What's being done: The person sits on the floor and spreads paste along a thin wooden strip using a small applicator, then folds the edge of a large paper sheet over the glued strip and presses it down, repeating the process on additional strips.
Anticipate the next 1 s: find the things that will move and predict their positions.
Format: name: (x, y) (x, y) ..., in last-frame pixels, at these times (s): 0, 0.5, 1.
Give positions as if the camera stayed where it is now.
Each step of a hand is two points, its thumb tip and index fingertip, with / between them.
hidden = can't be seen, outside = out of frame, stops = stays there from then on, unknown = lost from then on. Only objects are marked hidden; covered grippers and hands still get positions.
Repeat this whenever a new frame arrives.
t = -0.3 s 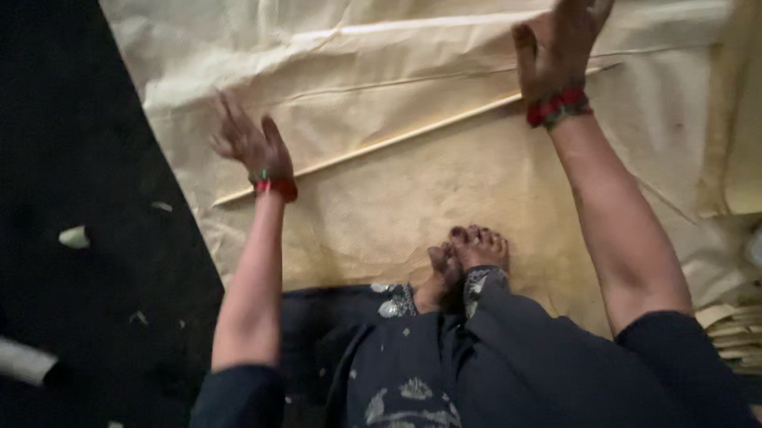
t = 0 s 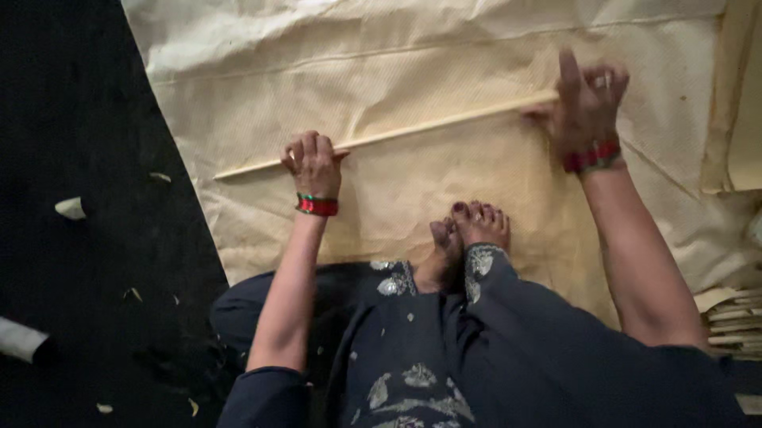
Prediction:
long thin pale stick: (419, 127) (434, 178) (422, 118)
left hand: (345, 152)/(328, 149) (342, 169)/(304, 150) (423, 125)/(398, 102)
right hand: (531, 127)/(574, 67) (505, 135)/(551, 90) (639, 58)/(704, 33)

